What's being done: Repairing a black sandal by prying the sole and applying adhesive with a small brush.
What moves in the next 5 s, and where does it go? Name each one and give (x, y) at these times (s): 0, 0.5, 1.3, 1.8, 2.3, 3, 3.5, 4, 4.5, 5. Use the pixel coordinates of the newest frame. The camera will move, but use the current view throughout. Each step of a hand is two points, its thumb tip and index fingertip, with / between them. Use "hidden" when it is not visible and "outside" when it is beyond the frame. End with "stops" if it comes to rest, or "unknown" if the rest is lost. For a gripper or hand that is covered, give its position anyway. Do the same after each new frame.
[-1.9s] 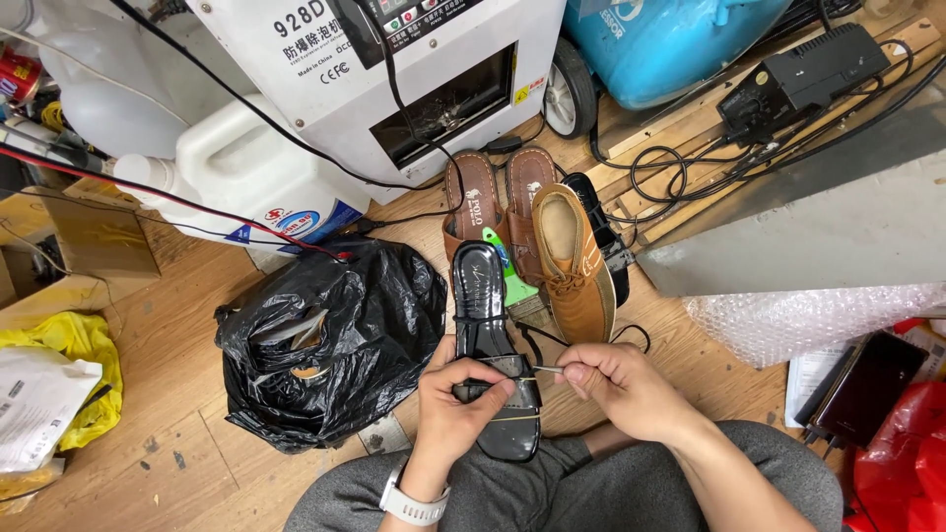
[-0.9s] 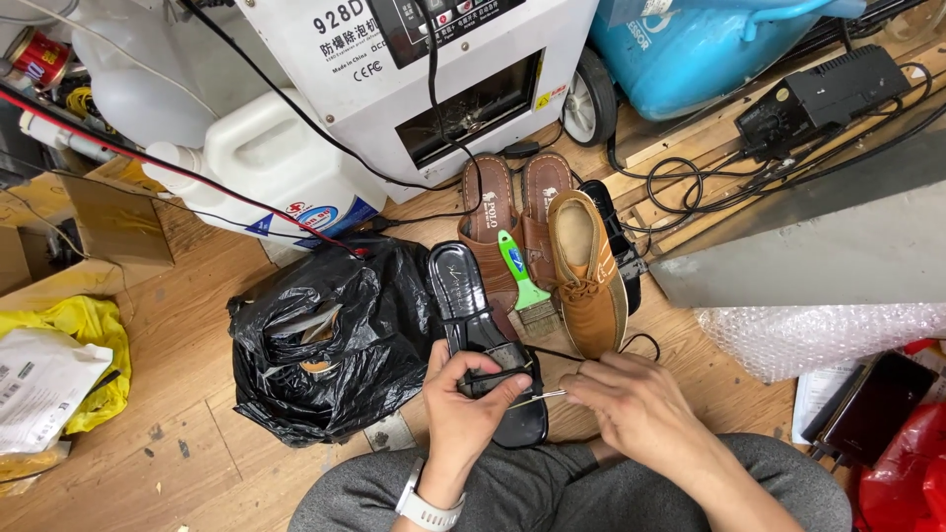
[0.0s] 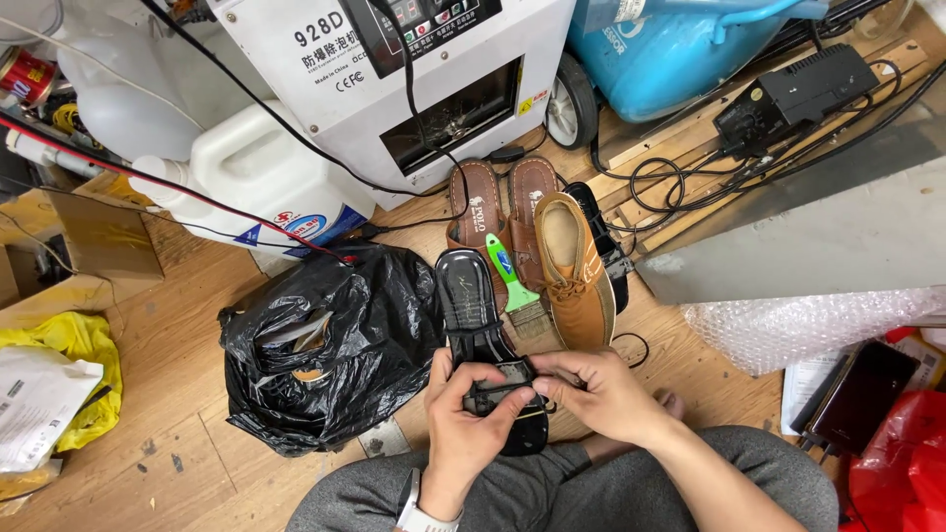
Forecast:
black sandal: (483, 346) (484, 347) (484, 344) (480, 349) (495, 379) (508, 387) (502, 382) (506, 361) (509, 362) (524, 351)
thin metal pry tool: (569, 378) (560, 380) (563, 380) (565, 380) (583, 387) (585, 431) (567, 419) (571, 417) (552, 409) (557, 407)
left hand: (527, 387)/(504, 383) (520, 386)/(511, 371) (519, 388)/(497, 362) (523, 388)/(504, 374) (532, 405)/(504, 382) (534, 422)/(509, 392) (534, 423)/(501, 391) (537, 411)/(528, 382) (530, 402)/(518, 391) (539, 399)/(534, 378)
right hand: (537, 390)/(526, 362) (529, 386)/(521, 357) (528, 403)/(522, 366) (539, 397)/(522, 370) (547, 402)/(534, 383) (547, 424)/(550, 425) (555, 418)/(557, 421) (552, 403)/(559, 403) (536, 401)/(547, 395) (538, 397)/(550, 392)

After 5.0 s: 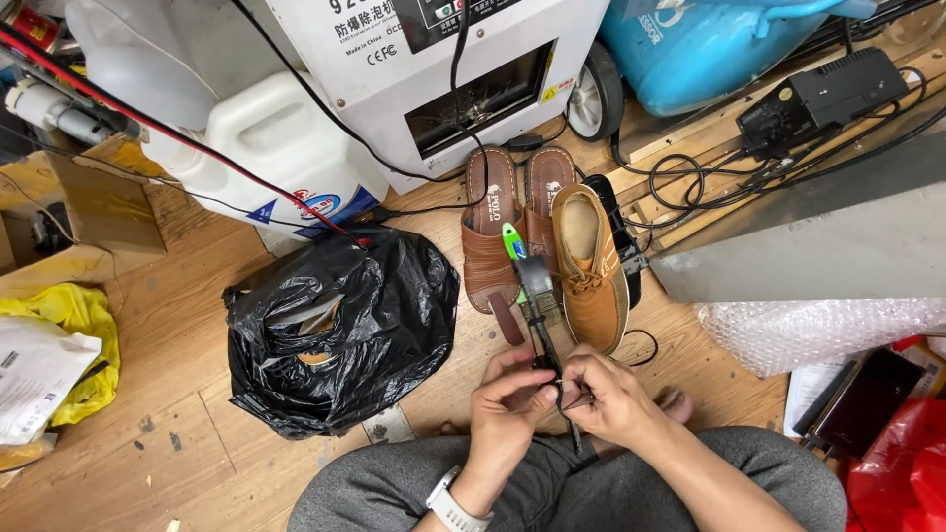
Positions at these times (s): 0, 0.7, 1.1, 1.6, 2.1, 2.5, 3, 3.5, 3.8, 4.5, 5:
black sandal: (544, 343) (527, 353) (532, 363) (538, 363) (550, 383) (524, 367) (521, 370) (520, 367) stops
thin metal pry tool: (576, 400) (572, 420) (572, 417) (577, 413) (597, 407) (613, 418) (585, 404) (572, 405) (582, 399) (571, 400) (580, 379)
left hand: (556, 392)/(552, 370) (542, 405)/(548, 402) (541, 399)/(530, 402) (545, 393)/(550, 389) (544, 392)/(525, 344) (534, 394)/(490, 313) (520, 394)/(495, 312) (521, 392)/(494, 311) (519, 391)/(491, 308) (519, 387)/(486, 307) (516, 391)/(480, 307)
right hand: (558, 389)/(570, 385) (555, 404)/(561, 400) (555, 400)/(557, 397) (564, 392)/(562, 395) (578, 394)/(576, 394) (578, 407)/(573, 404) (607, 418)/(590, 396) (603, 426)/(579, 398) (609, 416)/(590, 390) (602, 416)/(583, 394) (640, 382)/(599, 380)

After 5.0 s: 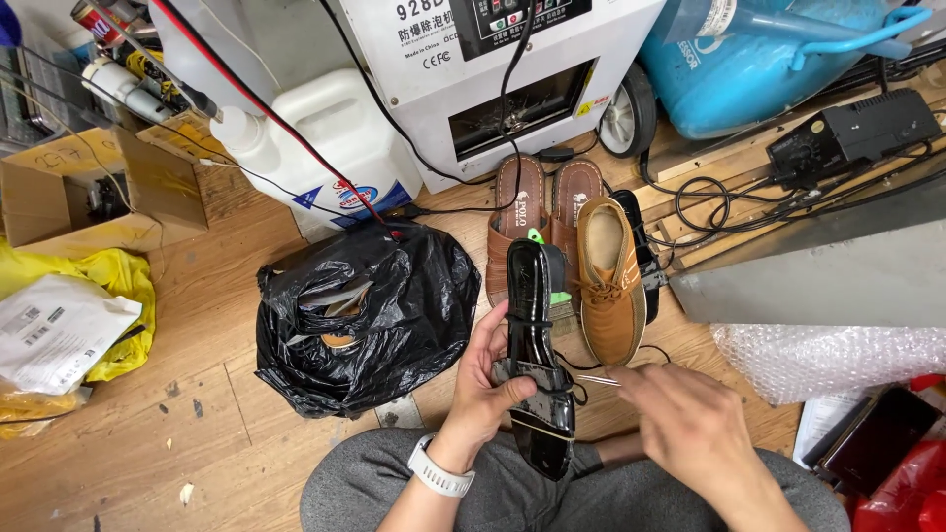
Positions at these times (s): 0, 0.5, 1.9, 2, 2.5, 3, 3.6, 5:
black sandal: (537, 359) (545, 363) (539, 370) (539, 370) (538, 368) (540, 369) (545, 370) (558, 375)
thin metal pry tool: (599, 380) (603, 397) (578, 398) (578, 398) (587, 395) (585, 393) (592, 386) (601, 384)
left hand: (537, 384)/(507, 303) (554, 390)/(517, 307) (539, 389)/(530, 315) (539, 390)/(530, 315) (548, 393)/(516, 310) (549, 388)/(521, 313) (556, 393)/(525, 315) (565, 399)/(545, 322)
right hand: (657, 388)/(618, 382) (594, 400)/(583, 392) (605, 418)/(583, 388) (608, 418)/(583, 389) (634, 394)/(613, 383) (605, 412)/(585, 383) (659, 407)/(621, 380) (661, 418)/(628, 384)

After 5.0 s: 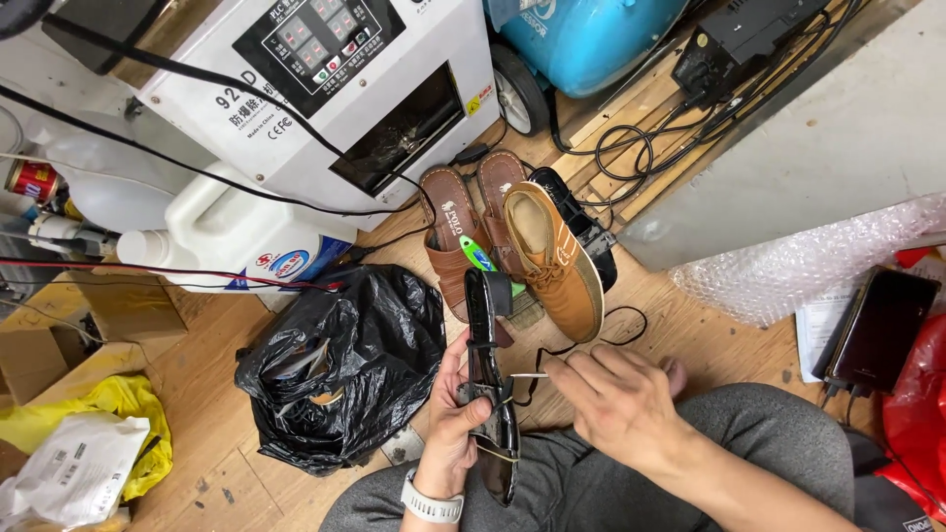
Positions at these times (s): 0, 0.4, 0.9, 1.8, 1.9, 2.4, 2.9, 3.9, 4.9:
thin metal pry tool: (529, 375) (529, 385) (516, 402) (523, 403) (520, 405) (564, 348) (532, 424) (523, 414) (516, 411)
left hand: (489, 404)/(474, 328) (480, 402)/(472, 328) (483, 412)/(498, 339) (480, 418)/(495, 338) (480, 418)/(493, 338) (479, 421)/(479, 335) (486, 424)/(451, 337) (479, 396)/(445, 344) (494, 393)/(451, 348)
right hand: (598, 390)/(552, 368) (559, 392)/(534, 376) (550, 394)/(523, 397) (552, 404)/(521, 391) (550, 404)/(522, 396) (593, 355)/(573, 343) (520, 425)/(512, 414) (522, 422)/(514, 413) (551, 394)/(527, 393)

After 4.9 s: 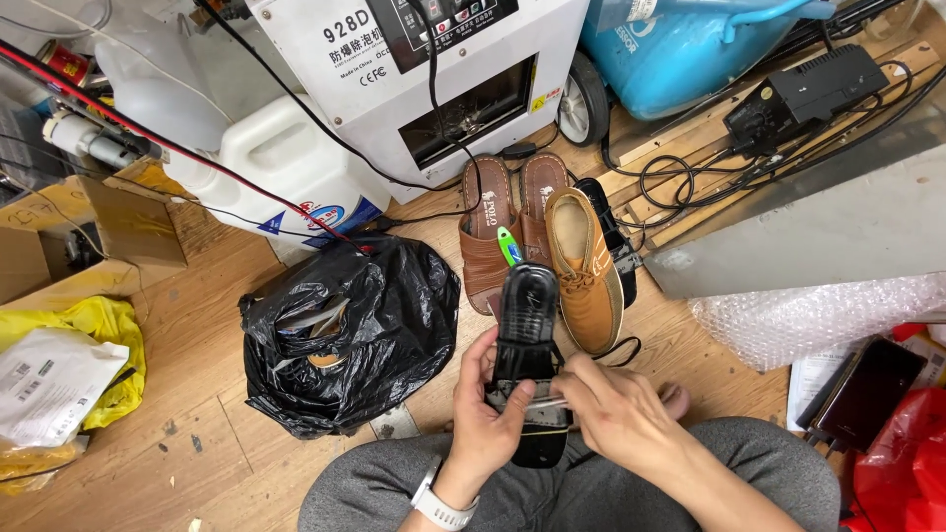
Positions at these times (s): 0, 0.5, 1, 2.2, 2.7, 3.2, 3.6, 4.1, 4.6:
thin metal pry tool: (547, 403) (555, 404) (601, 383) (589, 393) (654, 360) (570, 388) (648, 358) (693, 326) (556, 401)
long black cord: (621, 349) (621, 349) (621, 349) (597, 356) (605, 356) (565, 339) (589, 355) (593, 309) (644, 311)
left hand: (531, 382)/(498, 330) (518, 371)/(476, 325) (518, 387)/(522, 334) (520, 393)/(555, 342) (532, 426)/(558, 362) (548, 414)/(551, 347) (555, 426)/(562, 357) (534, 413)/(550, 351) (527, 421)/(559, 374)
right hand: (583, 394)/(562, 388) (551, 408)/(546, 401) (566, 391)/(560, 391) (549, 400)/(544, 388) (616, 351)/(613, 342) (541, 397)/(542, 387) (618, 351)/(612, 343) (672, 335)/(666, 310) (596, 378)/(564, 368)

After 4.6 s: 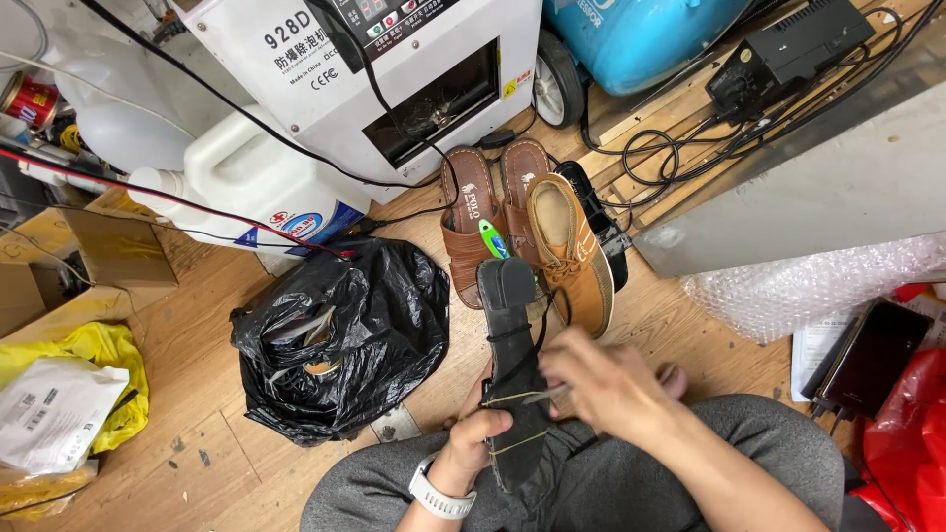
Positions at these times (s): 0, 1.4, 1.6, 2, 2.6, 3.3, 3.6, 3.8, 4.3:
thin metal pry tool: (544, 395) (568, 397) (570, 390) (563, 421) (564, 440) (560, 428) (563, 434) stops
left hand: (510, 419)/(542, 367) (561, 429)/(496, 320) (558, 429)/(491, 319) (550, 434)/(491, 315) (532, 427)/(490, 321) (532, 420)/(521, 340) (540, 430)/(514, 337) (538, 436)/(521, 345) (538, 436)/(539, 356)
right hand: (584, 368)/(551, 360) (541, 413)/(541, 410) (532, 408)/(536, 410) (544, 420)/(541, 409) (554, 422)/(538, 420) (538, 415)/(524, 399) (536, 414)/(532, 404) (533, 426)/(537, 407) (547, 418)/(553, 417)

